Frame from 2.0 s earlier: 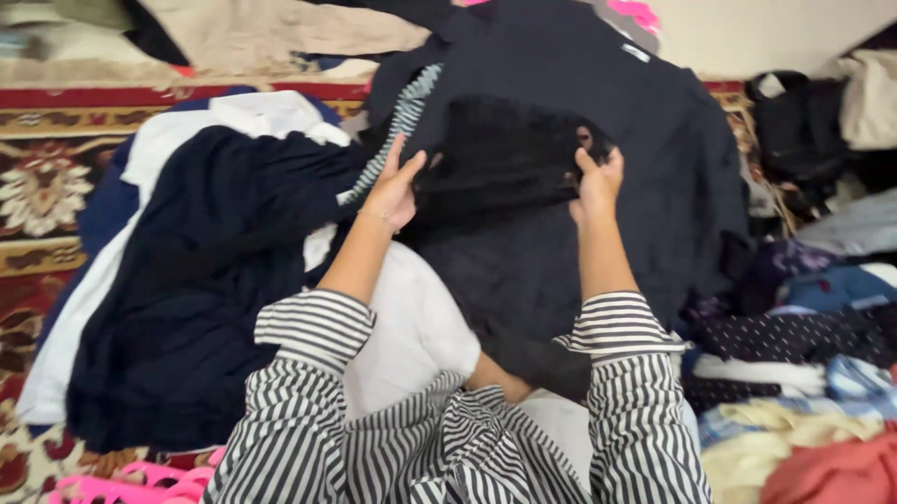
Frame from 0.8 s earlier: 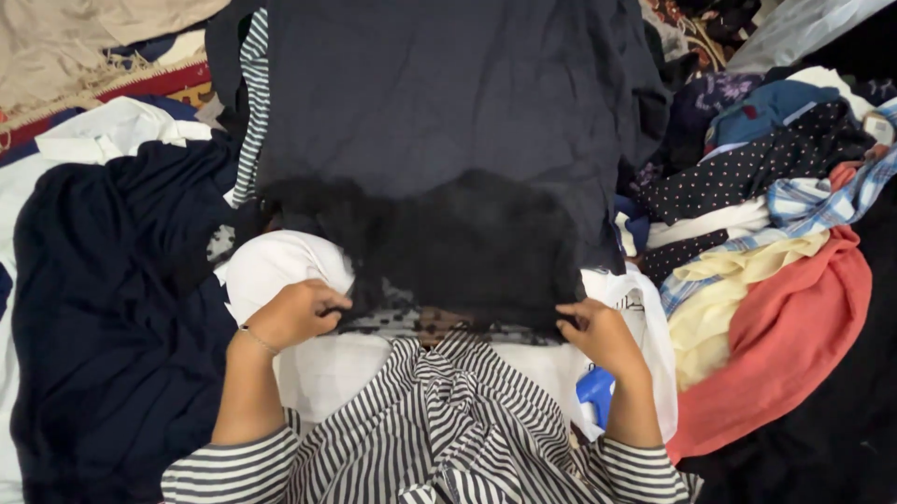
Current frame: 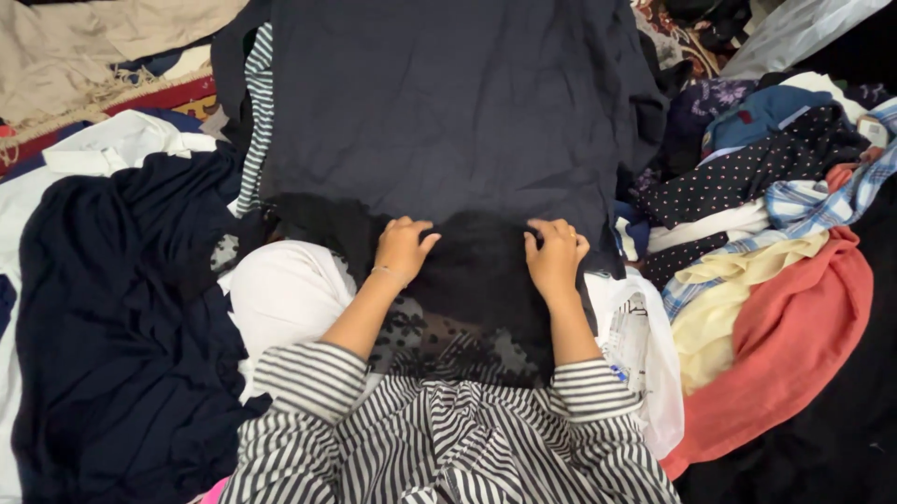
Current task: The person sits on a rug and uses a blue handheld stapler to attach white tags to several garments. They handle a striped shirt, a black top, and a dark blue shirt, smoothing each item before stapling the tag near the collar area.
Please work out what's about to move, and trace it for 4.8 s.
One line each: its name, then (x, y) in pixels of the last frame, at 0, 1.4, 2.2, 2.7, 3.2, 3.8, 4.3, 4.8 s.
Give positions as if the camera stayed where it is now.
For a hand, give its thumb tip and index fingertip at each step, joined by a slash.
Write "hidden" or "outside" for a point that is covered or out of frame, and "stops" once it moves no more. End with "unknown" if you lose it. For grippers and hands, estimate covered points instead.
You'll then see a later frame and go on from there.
black lace top: (469, 287) (458, 309) (475, 311) (447, 302) stops
blue tagging gun: (618, 374) (618, 374) (618, 374) (618, 374) (668, 424) (714, 447) (700, 404) (596, 325)
patterned white tag: hidden hidden hidden hidden hidden hidden (645, 329) (542, 279)
left hand: (437, 238)/(428, 225) (449, 254)/(450, 257) (436, 257)/(437, 242) (553, 288)/(569, 282) (614, 384)/(620, 386) (598, 383)/(602, 382) (629, 352)/(637, 317) (533, 297)/(544, 264)
right hand: (526, 237)/(528, 225) (469, 265)/(468, 260) (563, 253)/(569, 247) (628, 395)/(633, 384) (627, 440)/(659, 416) (666, 452)/(675, 421) (652, 395)/(645, 375) (564, 316)/(556, 304)

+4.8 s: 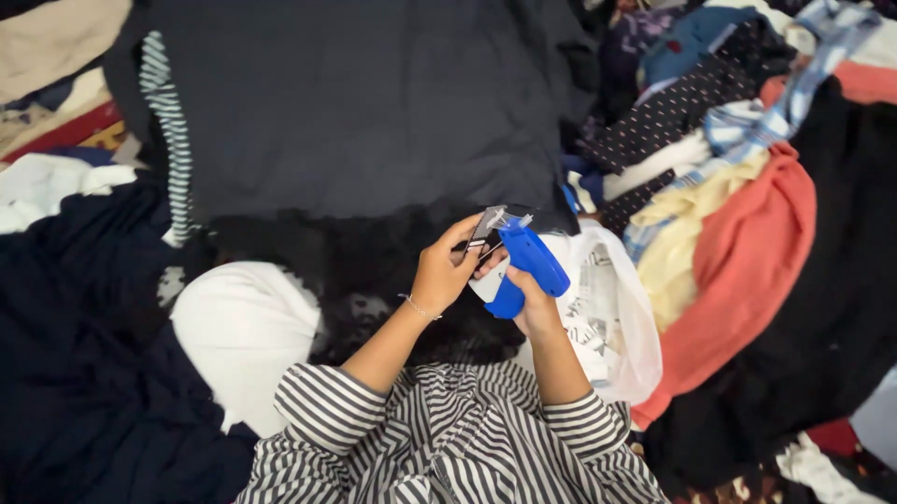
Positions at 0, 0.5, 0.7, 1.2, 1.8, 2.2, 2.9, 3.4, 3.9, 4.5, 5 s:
black lace top: (392, 280) (392, 280) (392, 280) (399, 291) (391, 296) (384, 298) stops
blue tagging gun: (526, 263) (473, 258) (481, 256) (471, 269) (443, 266) (446, 271) (451, 278) (437, 276) (439, 266) (444, 272) (443, 276)
patterned white tag: (481, 231) (438, 247) (449, 245) (440, 259) (413, 259) (417, 266) (421, 272) (406, 271) (411, 261) stops
left hand: (475, 251)/(480, 216) (428, 269)/(435, 231) (402, 231)/(399, 215) (390, 228)/(386, 228) (372, 227)/(379, 236) (353, 216)/(361, 224) (381, 232)/(378, 223) (381, 234)/(359, 205) (370, 245)/(389, 236) (370, 248)/(373, 208) (378, 233)/(379, 217)
right hand: (508, 263)/(499, 253) (456, 258)/(451, 249) (469, 251)/(453, 244) (458, 272)/(450, 258) (436, 273)/(421, 263) (438, 277)/(423, 267) (436, 283)/(427, 266) (432, 287)/(412, 271) (432, 269)/(419, 263) (439, 285)/(417, 264) (439, 289)/(416, 270)

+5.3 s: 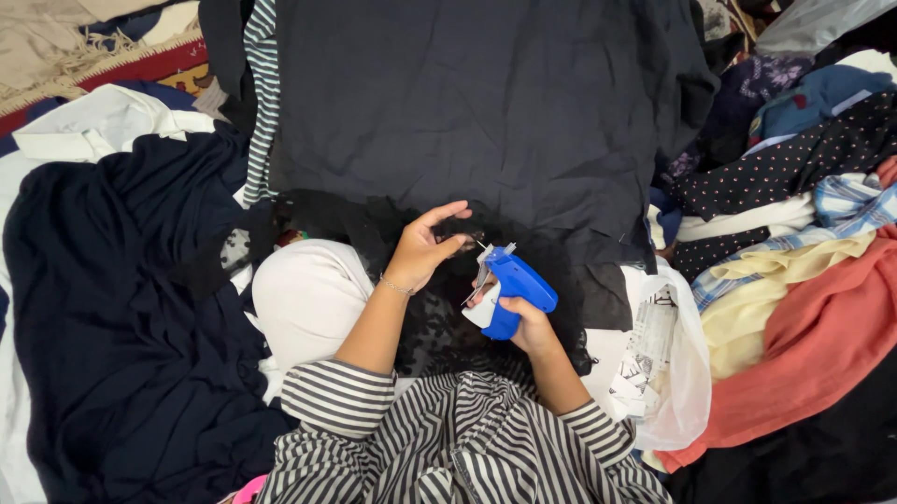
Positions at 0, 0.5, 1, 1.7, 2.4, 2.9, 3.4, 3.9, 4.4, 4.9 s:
patterned white tag: (482, 273) (496, 266) (484, 272) (488, 273) (463, 267) (462, 264) (463, 263) (465, 262) (468, 257) (471, 256)
left hand: (468, 241)/(464, 205) (456, 235)/(457, 190) (469, 245)/(470, 199) (463, 235)/(461, 209) (465, 238)/(459, 210) (464, 242)/(462, 213) (469, 246)/(464, 211) (470, 246)/(470, 224) (469, 252)/(478, 240) (470, 251)/(480, 249)
right hand: (501, 299)/(482, 275) (515, 297)/(497, 260) (503, 300)/(485, 272) (506, 301)/(491, 273) (476, 295)/(477, 249) (475, 291)/(476, 248) (474, 290)/(477, 247) (475, 289)/(481, 246) (481, 283)/(487, 246) (479, 272)/(473, 279)

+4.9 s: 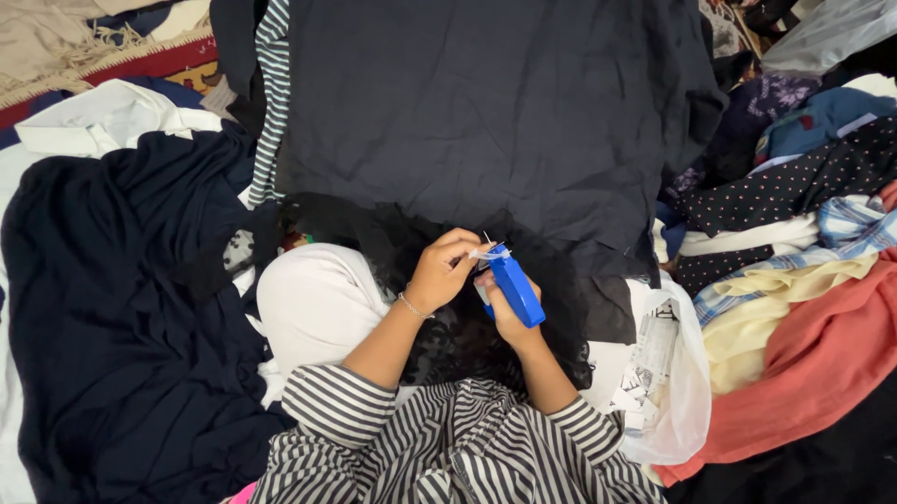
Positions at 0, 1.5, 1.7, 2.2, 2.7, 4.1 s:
black lace top: (458, 308) (468, 293) (468, 293) (468, 293) (468, 293) (497, 288)
blue tagging gun: (513, 287) (531, 288) (533, 289) (590, 310) (768, 375) hidden
patterned white tag: (479, 262) (469, 244) (469, 243) (459, 238) (459, 238) (482, 235)
left hand: (478, 257)/(488, 256) (469, 234)/(472, 223) (469, 234)/(475, 223) (458, 220)/(443, 183) (677, 456)/(679, 404) (420, 231)/(414, 224)
right hand: (486, 279)/(479, 285) (507, 277)/(503, 282) (512, 282)/(509, 283) (562, 321)/(572, 294) (749, 375)/(775, 346) (576, 234)/(576, 226)

